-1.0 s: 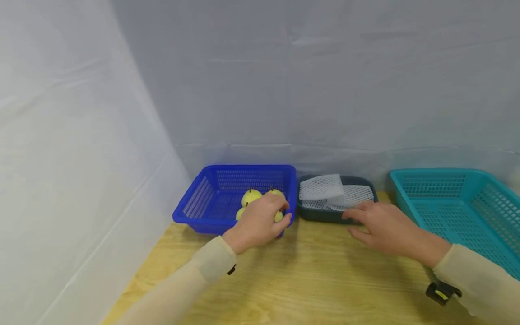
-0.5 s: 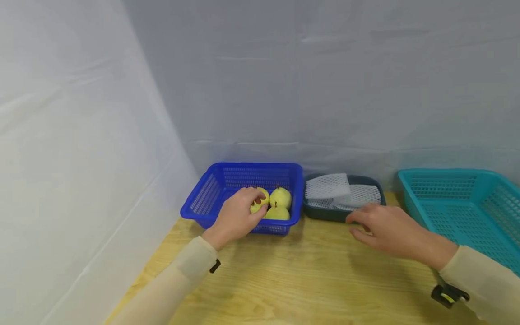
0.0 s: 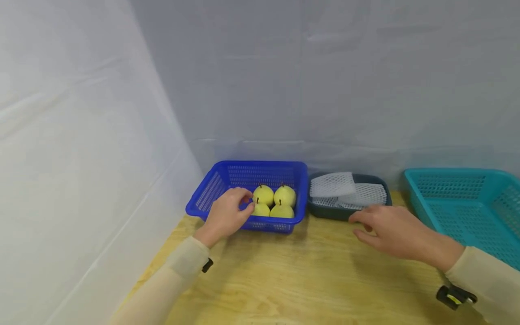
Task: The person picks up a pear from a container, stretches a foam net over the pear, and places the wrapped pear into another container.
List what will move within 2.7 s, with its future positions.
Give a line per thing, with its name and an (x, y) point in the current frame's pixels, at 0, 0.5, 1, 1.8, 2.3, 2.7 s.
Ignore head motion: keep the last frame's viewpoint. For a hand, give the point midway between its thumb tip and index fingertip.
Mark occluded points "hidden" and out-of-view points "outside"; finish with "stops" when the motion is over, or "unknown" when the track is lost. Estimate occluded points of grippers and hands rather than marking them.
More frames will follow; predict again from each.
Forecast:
left hand: (248, 200) (236, 198) (205, 190) (195, 203) stops
right hand: (342, 227) (340, 229) (340, 230) (320, 222) (293, 208) (272, 197)

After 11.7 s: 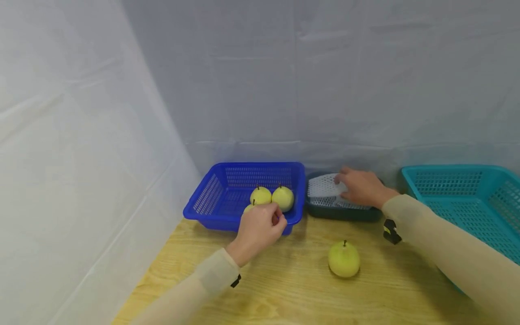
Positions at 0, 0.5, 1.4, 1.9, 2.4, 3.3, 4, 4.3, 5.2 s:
white foam net sleeve: (326, 186) (327, 179) (332, 169) (341, 187) (346, 225) (339, 251) (329, 225) (333, 235) (351, 239)
left hand: (273, 217) (282, 226) (291, 225) (301, 215) (324, 206) (332, 228) unknown
right hand: (329, 189) (330, 178) (343, 169) (348, 183) (345, 205) (339, 218) (337, 213) (339, 211) (342, 214)

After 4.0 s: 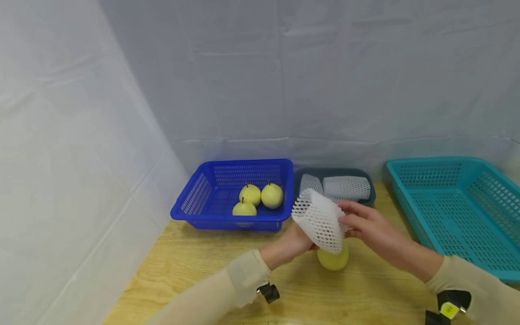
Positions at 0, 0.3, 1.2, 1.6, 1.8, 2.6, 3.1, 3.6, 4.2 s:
white foam net sleeve: (318, 220) (322, 230) (339, 233) (336, 237) (335, 239) (335, 247) stops
right hand: (326, 208) (328, 206) (331, 209) (329, 218) (329, 221) (331, 230) (335, 234) (335, 237) (337, 242)

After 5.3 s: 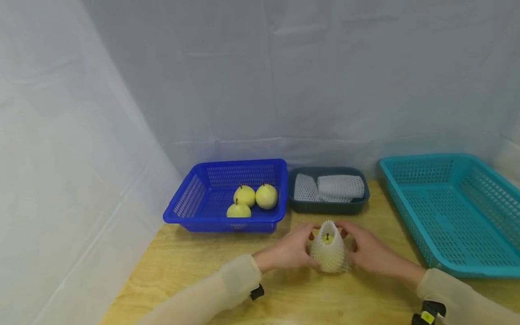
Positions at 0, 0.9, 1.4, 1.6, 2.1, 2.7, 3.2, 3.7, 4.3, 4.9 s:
yellow pear: (328, 252) (328, 254) (329, 253) (330, 242) (330, 235) (323, 236) (323, 235) (322, 234) (317, 231) (322, 232)
white foam net sleeve: (329, 249) (329, 253) (330, 251) (330, 241) (330, 234) (326, 237) (326, 235) stops
left hand: (313, 243) (318, 255) (317, 249) (316, 241) (317, 234) (316, 236) (316, 232) (316, 230) (311, 224) (313, 225)
right hand: (328, 236) (321, 247) (321, 244) (323, 240) (325, 232) (326, 222) (327, 221) (326, 227) (324, 232) (318, 234)

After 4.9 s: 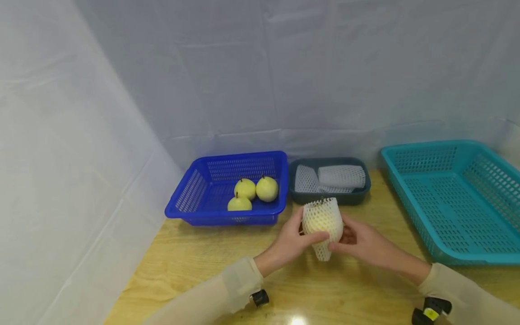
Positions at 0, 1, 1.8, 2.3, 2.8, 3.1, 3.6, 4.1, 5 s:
right hand: (319, 226) (316, 227) (320, 216) (322, 216) (322, 214) (322, 217) (324, 218) (323, 220) (321, 221)

